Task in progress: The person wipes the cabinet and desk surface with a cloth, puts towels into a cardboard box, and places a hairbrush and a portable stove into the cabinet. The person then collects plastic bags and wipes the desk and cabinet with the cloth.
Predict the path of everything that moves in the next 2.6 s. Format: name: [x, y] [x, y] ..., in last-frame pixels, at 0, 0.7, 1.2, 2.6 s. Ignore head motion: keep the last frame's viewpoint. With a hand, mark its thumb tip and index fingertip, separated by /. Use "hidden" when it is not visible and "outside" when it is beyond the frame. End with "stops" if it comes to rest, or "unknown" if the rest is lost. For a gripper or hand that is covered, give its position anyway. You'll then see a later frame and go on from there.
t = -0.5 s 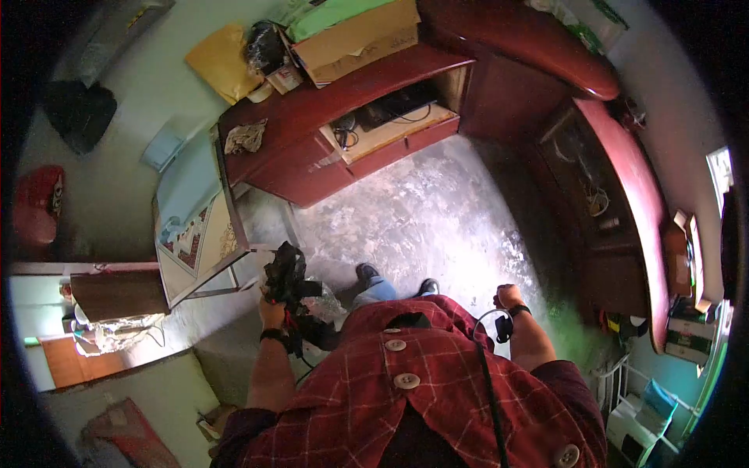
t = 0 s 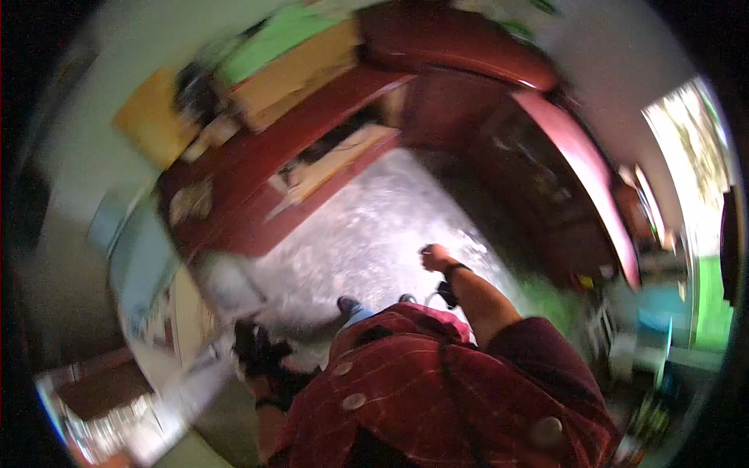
bunch of black straps and plastic bags: [258, 351] [261, 289] [289, 296] [284, 375]
left hand: [267, 365]/[259, 363] [258, 306]/[252, 301] [291, 319]/[278, 308] [293, 379]/[291, 377]
right hand: [419, 260]/[416, 257] [456, 283]/[453, 280] [484, 281]/[478, 281] [184, 219]/[175, 200]

